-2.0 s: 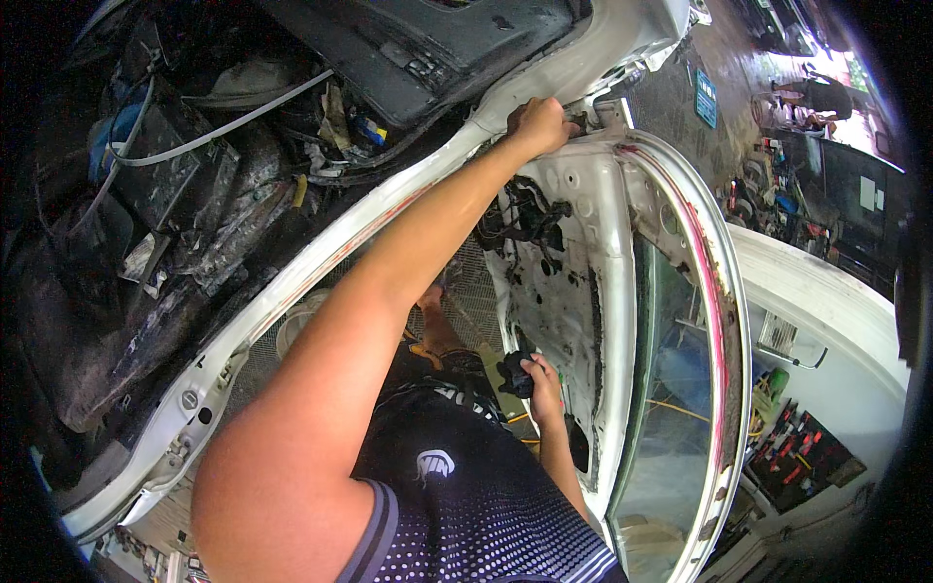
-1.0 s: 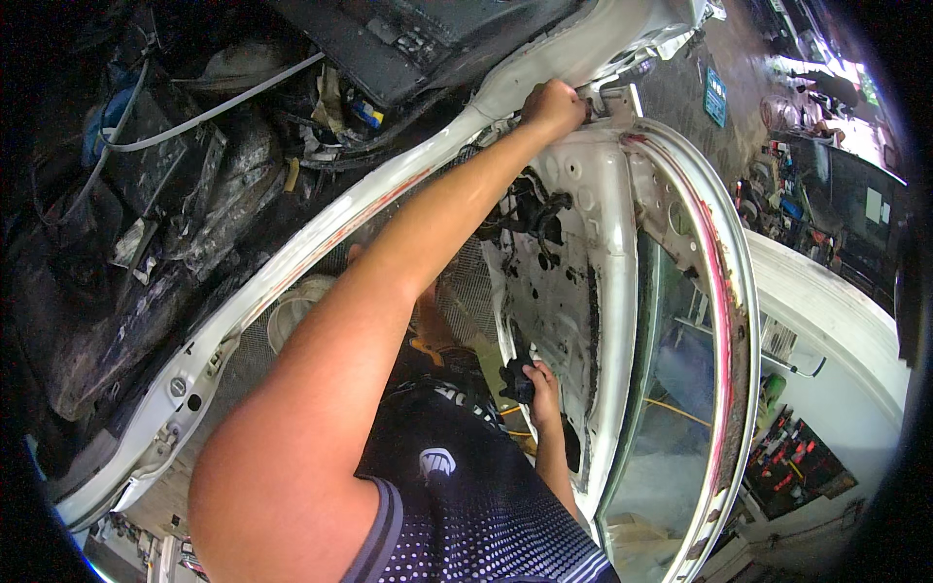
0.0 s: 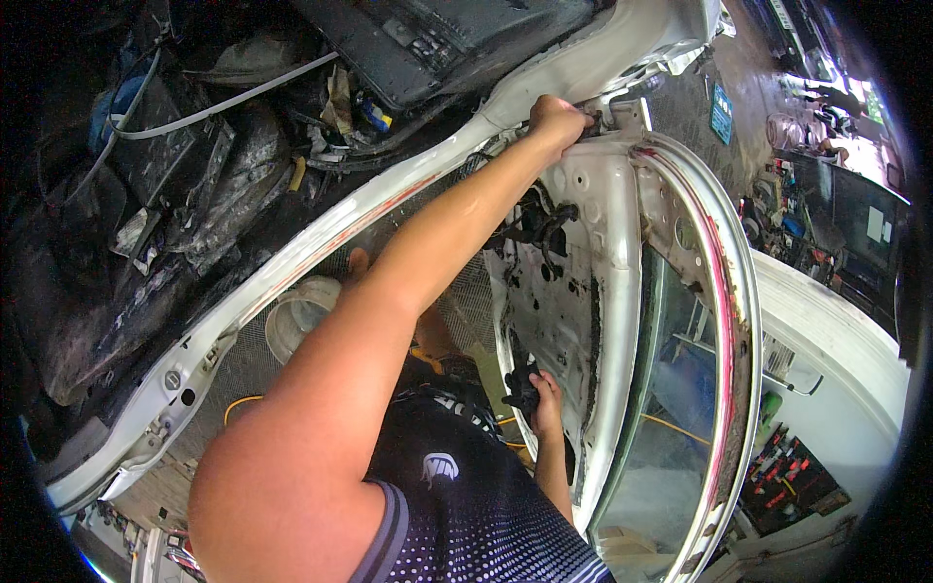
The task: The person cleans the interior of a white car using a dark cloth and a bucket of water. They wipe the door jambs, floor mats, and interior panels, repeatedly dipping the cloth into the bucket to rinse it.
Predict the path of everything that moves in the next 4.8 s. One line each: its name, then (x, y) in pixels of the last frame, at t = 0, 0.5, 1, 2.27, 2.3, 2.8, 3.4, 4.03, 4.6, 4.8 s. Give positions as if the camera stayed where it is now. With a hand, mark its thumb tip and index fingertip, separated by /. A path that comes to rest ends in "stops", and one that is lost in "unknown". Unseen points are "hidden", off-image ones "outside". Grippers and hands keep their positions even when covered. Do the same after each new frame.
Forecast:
dark cloth: (522, 388) (527, 385) (534, 381) (518, 345) (513, 335) (334, 331) (329, 328) (321, 323) (410, 205) (551, 116)
left hand: (589, 122)/(581, 123) (586, 119)/(578, 118) (587, 118)/(576, 118) (500, 171)/(495, 168) (482, 197)/(480, 192) (333, 322)/(331, 311) (335, 299)/(329, 290) (322, 327)/(313, 302) (443, 184)/(433, 173) (564, 110)/(557, 107)
right hand: (535, 376)/(529, 370) (548, 372)/(528, 366) (558, 368)/(539, 364) (541, 335)/(523, 327) (536, 326)/(518, 317) (389, 314)/(383, 304) (397, 351)/(397, 347) (334, 299)/(312, 304) (552, 120)/(527, 117) (579, 125)/(548, 113)

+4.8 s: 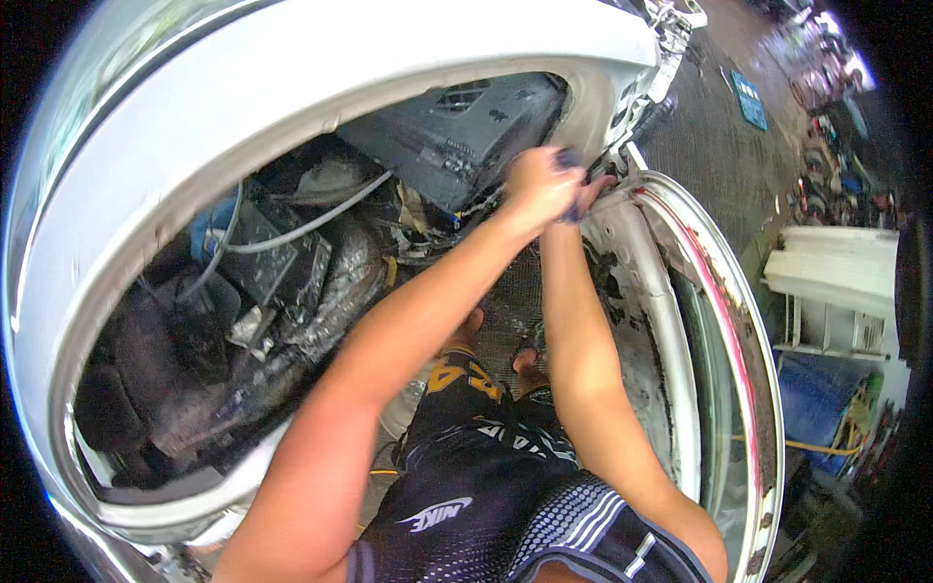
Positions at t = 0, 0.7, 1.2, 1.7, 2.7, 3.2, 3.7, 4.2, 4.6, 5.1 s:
dark cloth: (570, 182) (527, 214) (564, 194) (529, 212) (520, 338) (486, 354) (496, 360) (498, 348) (510, 366) (530, 361)
small black sandpaper piece: hidden hidden hidden hidden hidden hidden hidden hidden (485, 321) (481, 295)
left hand: (578, 174)/(573, 172) (511, 182)/(528, 191) (574, 181)/(569, 185) (541, 209)/(532, 204) (522, 325)/(519, 318) (491, 351)/(487, 342) (483, 346)/(491, 342) (504, 353)/(484, 331) (491, 326)/(497, 333) (481, 297)/(484, 297)
right hand: (605, 177)/(580, 174) (600, 189)/(586, 182) (547, 235)/(533, 230) (553, 273)/(545, 269) (546, 305)/(540, 304) (527, 326)/(524, 326) (519, 326)/(511, 329) (512, 330)/(498, 332) (510, 333)/(495, 338) (537, 330)/(517, 339)

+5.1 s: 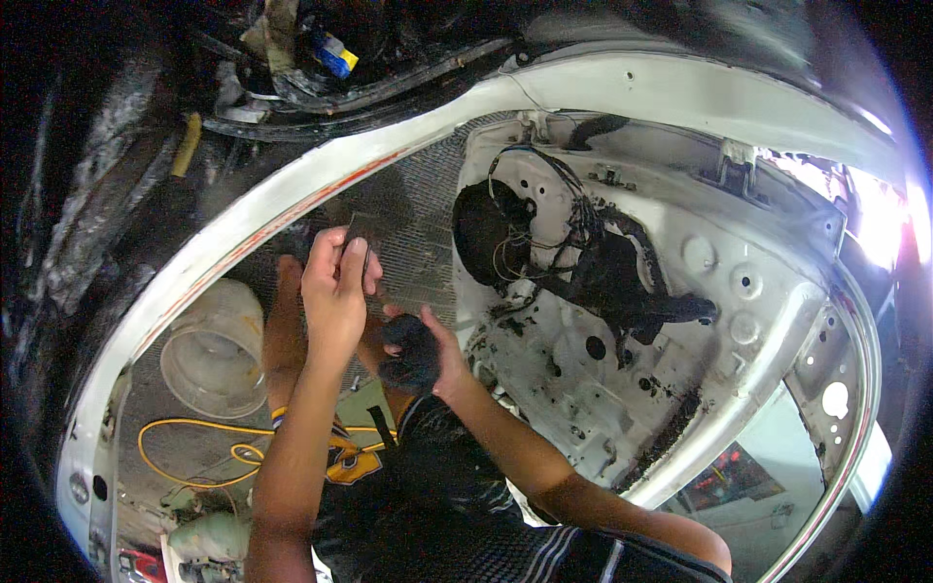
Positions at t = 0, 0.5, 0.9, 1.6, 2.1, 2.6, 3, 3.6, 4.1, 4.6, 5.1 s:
dark cloth: (410, 354) (379, 350) (370, 346) (442, 376) (424, 378) (421, 367) (412, 371) (417, 372) (406, 375) (403, 363) (406, 365)
small black sandpaper piece: (359, 233) (330, 252) (315, 258) (723, 164) (724, 180) (723, 183) (721, 187) (722, 185) (719, 182) (709, 182) (709, 182)
left hand: (360, 239)/(361, 238) (329, 259)/(326, 247) (324, 261)/(313, 231) (702, 164)/(704, 159) (701, 179)/(716, 175) (706, 194)/(715, 186) (703, 195)/(712, 188) (708, 192)/(717, 184) (717, 197)/(712, 186) (698, 189)/(699, 178) (703, 189)/(701, 178)
right hand: (428, 304)/(388, 309) (397, 304)/(353, 308) (384, 303)/(346, 307) (467, 333)/(428, 333) (449, 343)/(409, 338) (448, 331)/(404, 325) (437, 337)/(395, 331) (442, 338)/(407, 335) (433, 347)/(397, 338) (437, 345)/(393, 336) (437, 349)/(402, 335)

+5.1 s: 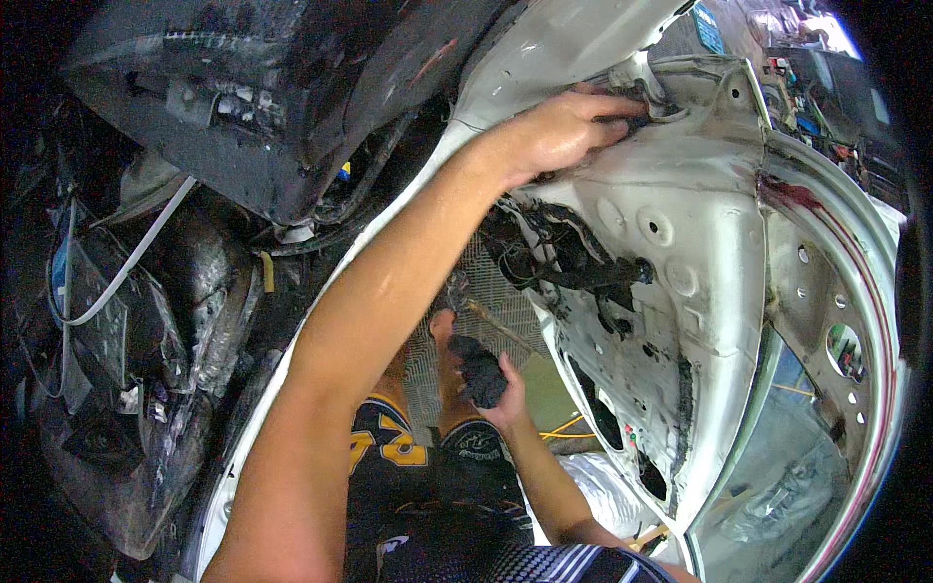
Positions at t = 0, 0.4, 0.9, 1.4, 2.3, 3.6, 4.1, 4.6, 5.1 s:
dark cloth: (478, 372) (481, 372) (472, 360) (373, 412) (402, 409) (409, 398) (387, 420) (379, 359) (350, 426)
small black sandpaper piece: (641, 115) (555, 284) (481, 397) (446, 446) hidden hidden hidden (361, 296) (365, 313)
left hand: (630, 130)/(639, 113) (556, 137)/(572, 111) (385, 362)/(398, 329) (442, 460)/(445, 446) (409, 396)/(410, 377) (401, 393)/(374, 386) (387, 423)/(377, 414) (377, 349)/(364, 344) (340, 427)/(341, 408)
right hand: (501, 353)/(470, 349) (496, 364)/(471, 341) (475, 360)/(459, 337) (381, 424)/(366, 416) (378, 429)/(386, 413) (402, 387)/(403, 381) (384, 387)/(392, 378) (358, 302)/(361, 295) (365, 321)/(370, 309)

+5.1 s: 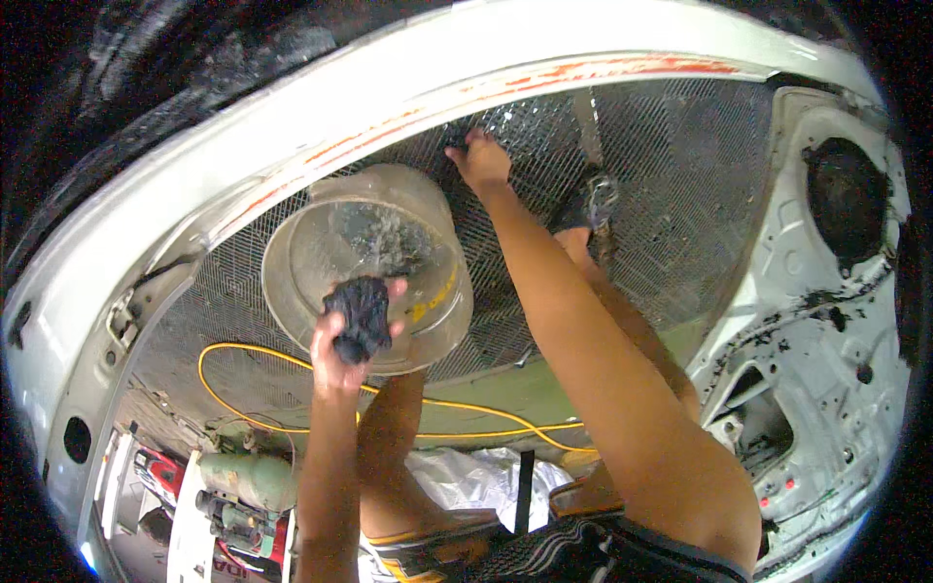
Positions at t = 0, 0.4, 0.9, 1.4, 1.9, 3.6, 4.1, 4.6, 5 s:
dark cloth: (359, 318) (360, 346) hidden hidden hidden (853, 145) hidden hidden hidden
small black sandpaper piece: (462, 143) (497, 190) (707, 329) (698, 343) (692, 323) hidden (722, 329) (691, 343) (697, 331)
left hand: (337, 309)/(356, 268) (337, 332)/(361, 293) unknown
right hand: (453, 153)/(472, 143) (484, 194)/(497, 190) (695, 339)/(700, 332) (688, 359)/(696, 350) (684, 329)/(688, 320) (660, 252)/(661, 224) (724, 353)/(719, 342) (690, 362)/(685, 355) (697, 350)/(692, 339)

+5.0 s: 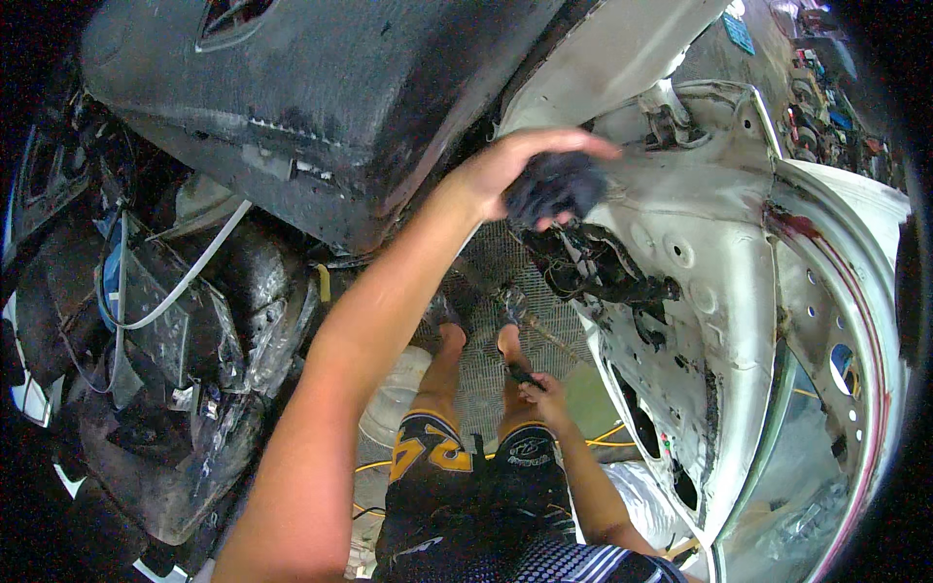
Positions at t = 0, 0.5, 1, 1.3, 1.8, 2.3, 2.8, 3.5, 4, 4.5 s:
dark cloth: (555, 189) (390, 384) (369, 395) (356, 429) (336, 441) (320, 461) (318, 449) (341, 470) hidden hidden
small black sandpaper piece: (523, 376) (549, 378) (545, 377) (556, 376) (566, 384) (587, 376) (600, 364) (592, 374) (590, 364) (585, 364)
left hand: (579, 138)/(612, 152) (400, 376)/(399, 359) (369, 378)/(367, 367) (358, 406)/(369, 407) (353, 431)/(345, 433) (334, 453)/(322, 449) (324, 439)/(315, 438) (354, 469)/(347, 470) (330, 427)/(321, 427) (317, 392)/(301, 386)
right hand: (523, 386)/(526, 380) (549, 390)/(551, 385) (547, 385)/(550, 380) (559, 382)/(561, 381) (568, 388)/(569, 389) (586, 378)/(593, 387) (598, 374)/(601, 372) (597, 387)/(588, 378) (592, 373)/(588, 365) (591, 372)/(584, 371)

